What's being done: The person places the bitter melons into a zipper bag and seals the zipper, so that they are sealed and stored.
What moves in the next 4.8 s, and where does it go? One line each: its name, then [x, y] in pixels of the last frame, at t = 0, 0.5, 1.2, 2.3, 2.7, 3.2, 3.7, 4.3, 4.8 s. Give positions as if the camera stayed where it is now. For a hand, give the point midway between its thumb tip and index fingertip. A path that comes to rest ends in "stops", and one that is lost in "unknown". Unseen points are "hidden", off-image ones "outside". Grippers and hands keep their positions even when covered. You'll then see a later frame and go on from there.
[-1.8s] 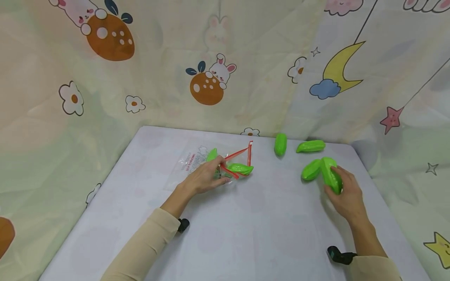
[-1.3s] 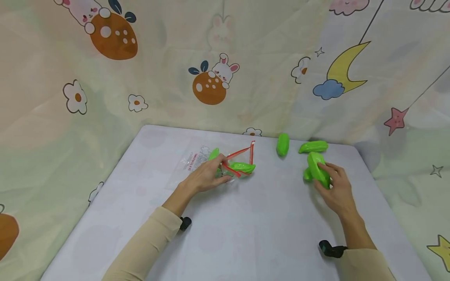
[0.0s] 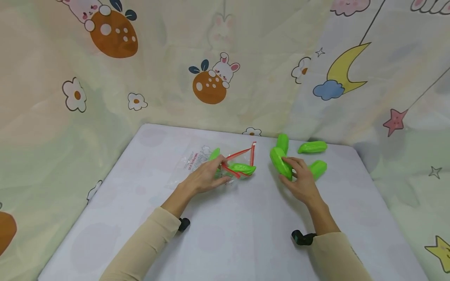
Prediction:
green bitter melon: [214, 156] [214, 156] [214, 156] [214, 156] [207, 158] [203, 161] stops
green bitter melon: [242, 169] [242, 169] [242, 169] [237, 171] [227, 174] [223, 174] [218, 176] stops
green bitter melon: [281, 163] [269, 163] [264, 163] [251, 168] [245, 169] [239, 171] stops
right hand: [284, 168] [273, 168] [267, 169] [258, 173] [253, 174] [247, 177] [246, 176] [253, 174] [266, 170]

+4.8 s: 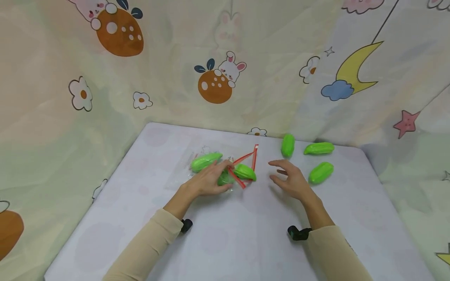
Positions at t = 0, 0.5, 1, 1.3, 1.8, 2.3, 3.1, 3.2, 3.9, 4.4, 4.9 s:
green bitter melon: [321, 173] [321, 173] [321, 173] [321, 173] [321, 173] [317, 172] [317, 171] [317, 171] [314, 165] [304, 165] [296, 165]
right hand: [272, 172] [293, 168] [304, 163] [309, 163] [315, 162] [315, 162] [320, 168] [320, 168] [318, 166] [306, 166] [298, 167]

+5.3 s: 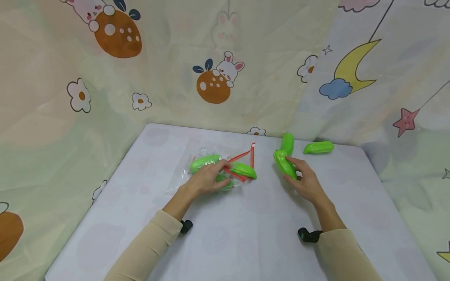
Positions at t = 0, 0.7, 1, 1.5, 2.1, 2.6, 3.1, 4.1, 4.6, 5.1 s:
green bitter melon: [222, 182] [222, 182] [222, 182] [222, 182] [222, 182] [201, 172] [197, 174] stops
green bitter melon: [243, 170] [243, 170] [243, 170] [243, 170] [234, 172] [225, 172] [220, 171] [216, 169] stops
green bitter melon: [285, 165] [271, 168] [268, 169] [262, 171] [255, 173] [251, 175] [248, 176] [246, 171] stops
right hand: [288, 167] [275, 172] [271, 173] [265, 175] [261, 180] [259, 180] [258, 180] [261, 170] [265, 162] [281, 147]

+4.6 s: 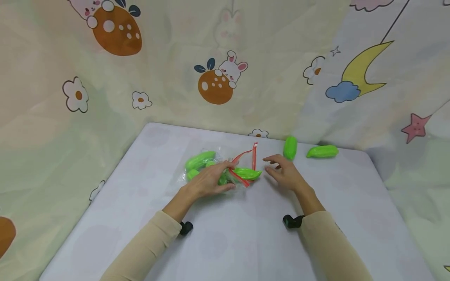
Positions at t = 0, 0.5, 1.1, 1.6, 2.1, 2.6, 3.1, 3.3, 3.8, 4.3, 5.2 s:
green bitter melon: [290, 148] [290, 148] [290, 147] [290, 148] [289, 151] [288, 154] [286, 159] [285, 159] [280, 165] [273, 169] [261, 176]
right hand: [267, 166] [284, 150] [288, 148] [287, 149] [288, 154] [291, 157] [288, 162] [288, 163] [283, 169] [276, 172] [268, 180]

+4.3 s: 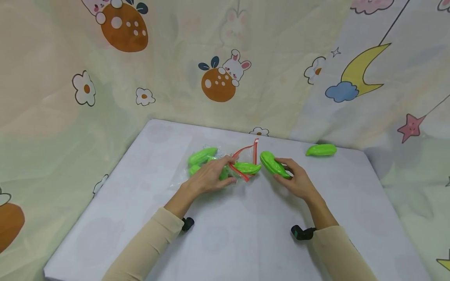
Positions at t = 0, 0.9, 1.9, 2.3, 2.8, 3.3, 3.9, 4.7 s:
green bitter melon: [219, 168] [214, 166] [207, 166] stops
green bitter melon: [247, 168] [242, 175] [232, 179] [232, 175] stops
green bitter melon: [274, 165] [262, 171] [252, 175] [252, 175] [251, 174] [252, 171] [249, 166] [249, 166]
right hand: [277, 169] [268, 175] [261, 180] [261, 180] [259, 179] [264, 172] [280, 166] [295, 153]

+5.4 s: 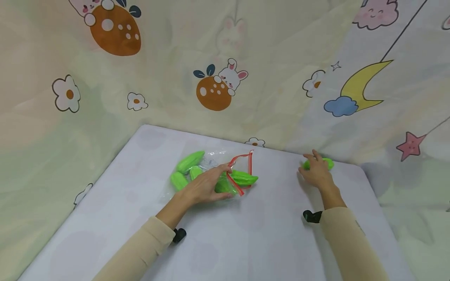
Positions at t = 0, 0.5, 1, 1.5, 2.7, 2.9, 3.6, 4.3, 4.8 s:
green bitter melon: [319, 164] [318, 163] [314, 161] [309, 166] [303, 177] [301, 178] [293, 180] [277, 179] [270, 181]
right hand: [305, 162] [308, 165] [308, 168] [310, 167] [302, 179] [301, 179] [295, 182] [278, 181] [271, 183]

